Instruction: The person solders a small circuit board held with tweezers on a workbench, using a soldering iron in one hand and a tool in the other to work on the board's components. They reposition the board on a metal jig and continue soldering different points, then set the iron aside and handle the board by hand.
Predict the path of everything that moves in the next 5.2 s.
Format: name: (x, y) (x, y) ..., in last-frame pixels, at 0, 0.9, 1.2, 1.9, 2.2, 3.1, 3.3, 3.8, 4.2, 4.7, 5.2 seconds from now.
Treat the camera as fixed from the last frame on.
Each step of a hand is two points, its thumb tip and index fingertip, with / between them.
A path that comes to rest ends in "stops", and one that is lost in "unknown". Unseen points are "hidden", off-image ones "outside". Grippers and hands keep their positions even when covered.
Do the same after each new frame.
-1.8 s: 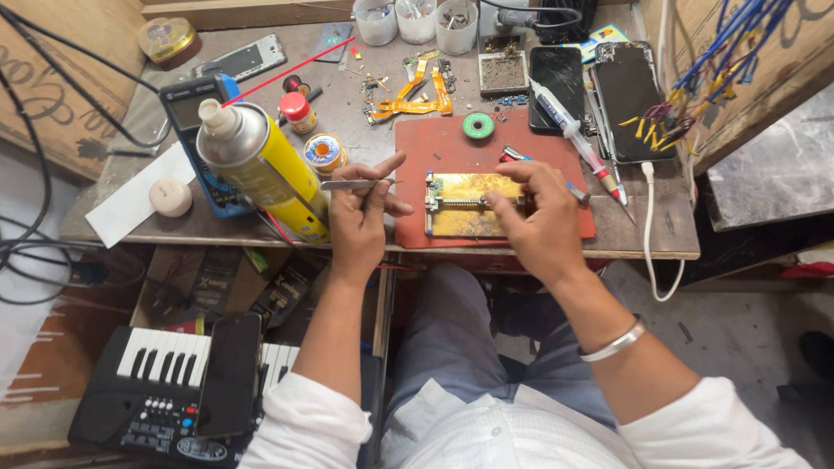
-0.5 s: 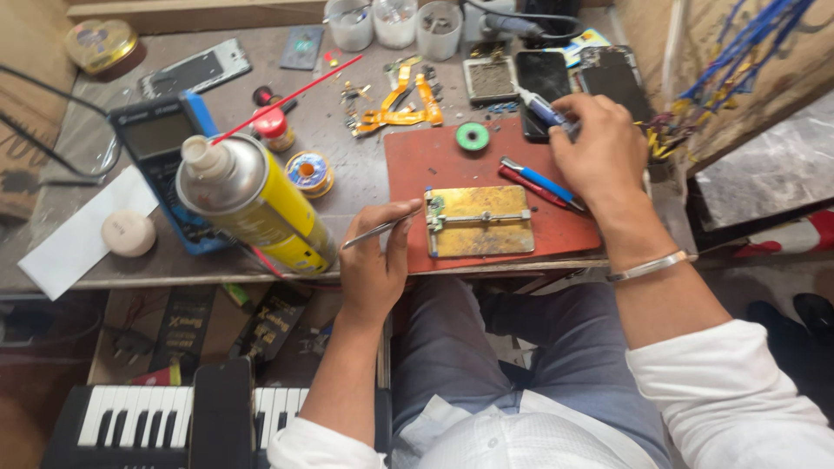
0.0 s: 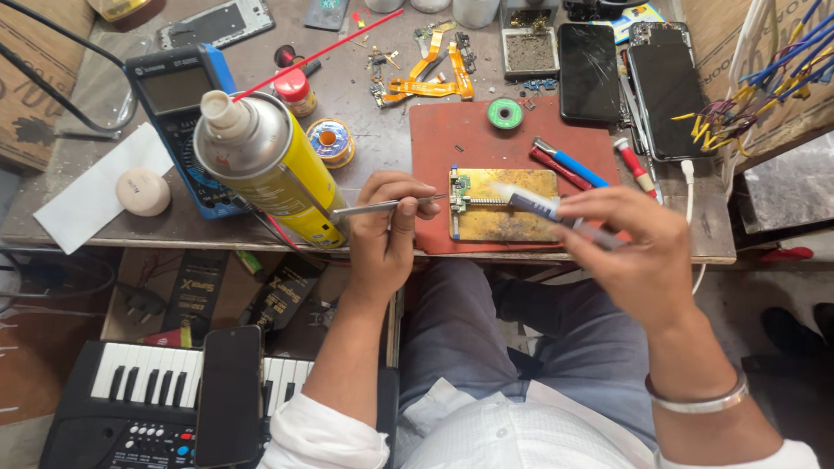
white flux syringe with blue label: (547, 212) (525, 232) (526, 233) (525, 234) (526, 236) (605, 130) (606, 104) (601, 86) (602, 88) stops
blue-grey soldering iron: outside outside outside outside outside outside outside outside outside (564, 56) (547, 148)
left hand: (412, 196)/(429, 191) (425, 201)/(436, 196) (426, 200)/(436, 197) (425, 200)/(435, 197) (425, 201)/(435, 196) (424, 198)/(432, 194) (424, 196)/(430, 193) (426, 195)/(431, 195) stops
right hand: (560, 229)/(565, 207) (547, 256)/(551, 239) (545, 257)/(554, 240) (546, 260)/(554, 244) (546, 261)/(554, 245) (614, 153)/(632, 153) (609, 128)/(629, 118) (573, 81)/(593, 46) outside (538, 46)/(542, 22) (501, 146)/(498, 132)

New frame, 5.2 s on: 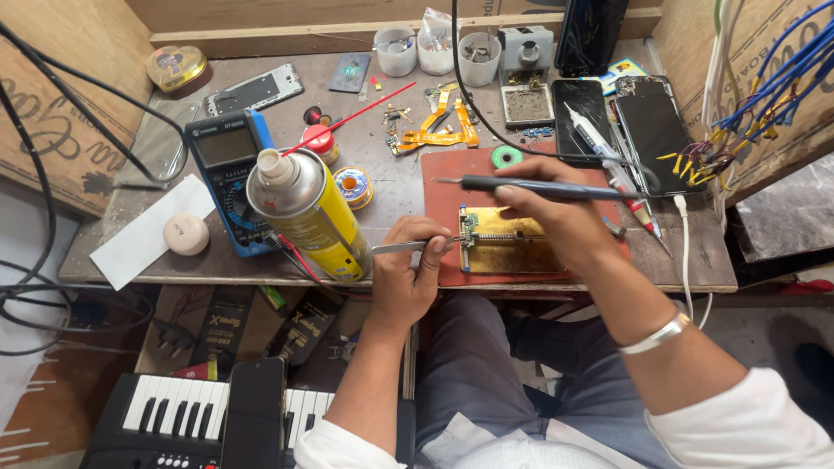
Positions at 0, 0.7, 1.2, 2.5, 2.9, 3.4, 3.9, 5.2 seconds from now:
metal tweezers: (413, 245) (416, 245) (416, 244) (414, 244) (405, 245) (392, 236) (390, 232) (381, 251)
blue-grey soldering iron: (547, 188) (483, 154) (481, 156) (519, 161) (581, 270) (578, 277) (573, 271) (568, 273)
left hand: (443, 235)/(442, 234) (447, 235)/(447, 234) (447, 234)/(448, 233) (440, 232)/(441, 232) (433, 233)/(437, 234) (417, 231)/(407, 220) (410, 222)/(400, 223) (391, 237)/(384, 240)
right hand: (506, 187)/(502, 174) (450, 160)/(451, 158) (447, 169)/(441, 163) (480, 164)/(472, 153) (522, 256)/(535, 239) (523, 261)/(535, 248) (519, 259)/(532, 246) (512, 261)/(525, 248)

